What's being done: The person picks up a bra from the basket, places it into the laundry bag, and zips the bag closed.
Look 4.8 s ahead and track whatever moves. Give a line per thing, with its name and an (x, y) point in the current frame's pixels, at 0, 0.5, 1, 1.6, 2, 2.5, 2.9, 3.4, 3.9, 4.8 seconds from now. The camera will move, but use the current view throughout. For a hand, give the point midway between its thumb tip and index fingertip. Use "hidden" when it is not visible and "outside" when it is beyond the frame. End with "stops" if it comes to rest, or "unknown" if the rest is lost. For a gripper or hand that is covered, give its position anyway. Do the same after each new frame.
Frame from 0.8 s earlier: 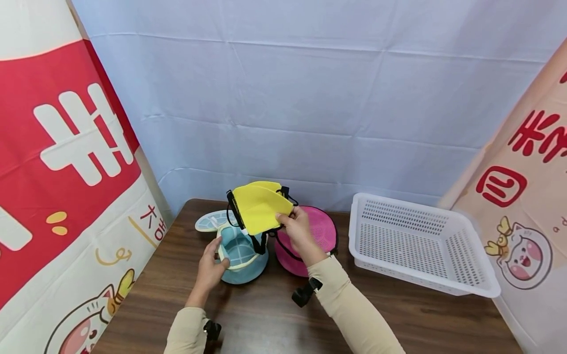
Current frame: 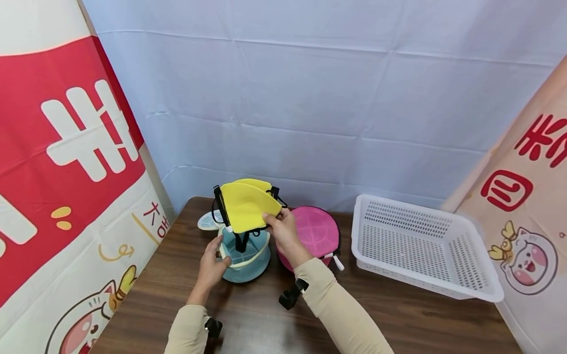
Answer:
yellow bra with black straps: (247, 205) (246, 219) (244, 236) (240, 242) (243, 246) (238, 244) (235, 245) (239, 243) (235, 247) (235, 255)
right hand: (273, 211) (272, 223) (273, 236) (269, 239) (261, 243) (254, 243) (251, 243) (256, 240) (244, 253) (245, 263)

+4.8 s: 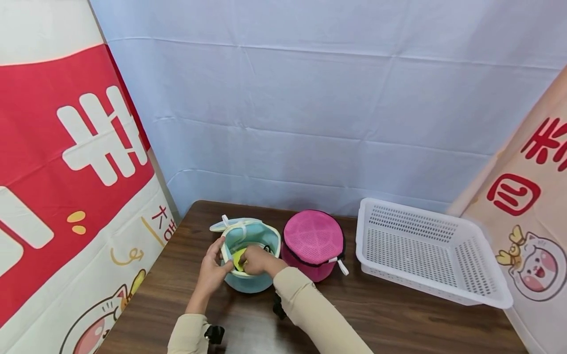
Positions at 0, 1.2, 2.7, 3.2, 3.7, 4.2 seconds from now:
right hand: (249, 266) (256, 234) (259, 230) (258, 225) (268, 215) (267, 214)

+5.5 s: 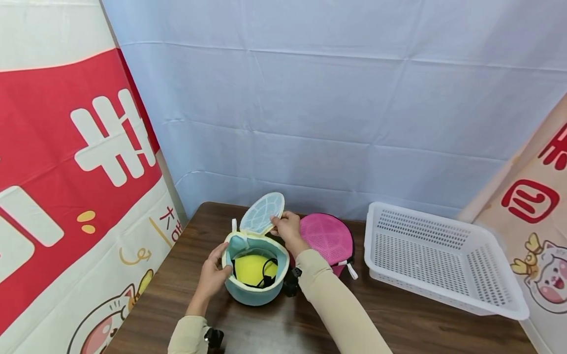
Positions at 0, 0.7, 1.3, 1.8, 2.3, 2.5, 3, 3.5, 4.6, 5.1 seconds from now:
right hand: (279, 216) (279, 216) (279, 223) (283, 230) (286, 230) (286, 232) (289, 234) (284, 238) (276, 236) (276, 240)

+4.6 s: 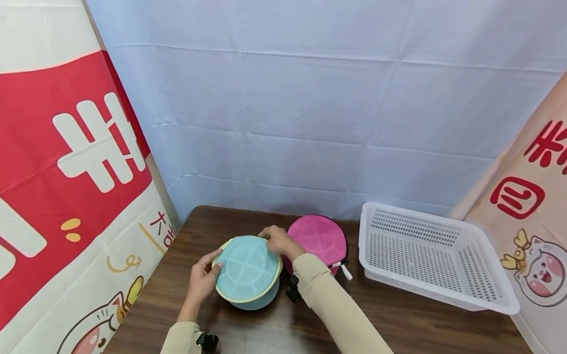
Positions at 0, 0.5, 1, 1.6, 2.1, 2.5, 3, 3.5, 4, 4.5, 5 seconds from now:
left hand: (229, 256) (224, 254) (223, 254) (237, 246) (255, 236) (257, 242) (254, 241) (250, 238) (247, 236) (232, 234) (231, 238)
right hand: (272, 238) (271, 243) (271, 241) (270, 239) (268, 240) (268, 239) (268, 242) (271, 244) (273, 247) (277, 251) (277, 254)

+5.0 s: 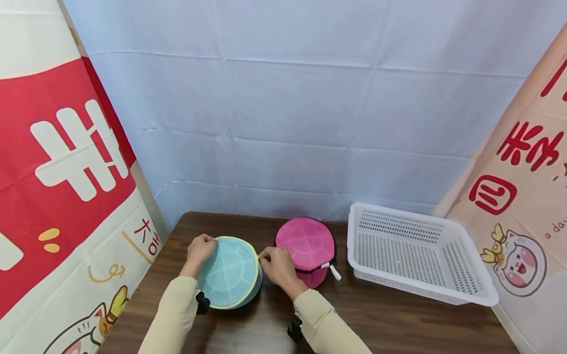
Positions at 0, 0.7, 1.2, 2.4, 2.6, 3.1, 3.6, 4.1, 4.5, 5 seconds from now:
left hand: (220, 243) (231, 236) (255, 239) (253, 242) (249, 241) (237, 235) (228, 234) (222, 234) (223, 236) (254, 235)

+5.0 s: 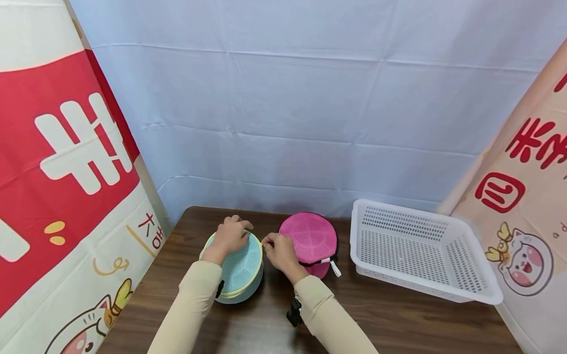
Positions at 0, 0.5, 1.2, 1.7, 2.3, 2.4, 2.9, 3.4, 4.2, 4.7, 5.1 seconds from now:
left hand: (257, 231) (261, 239) (251, 236) (239, 232) (232, 232) (233, 232) (244, 229) (263, 238) (260, 240) (246, 232) (234, 230)

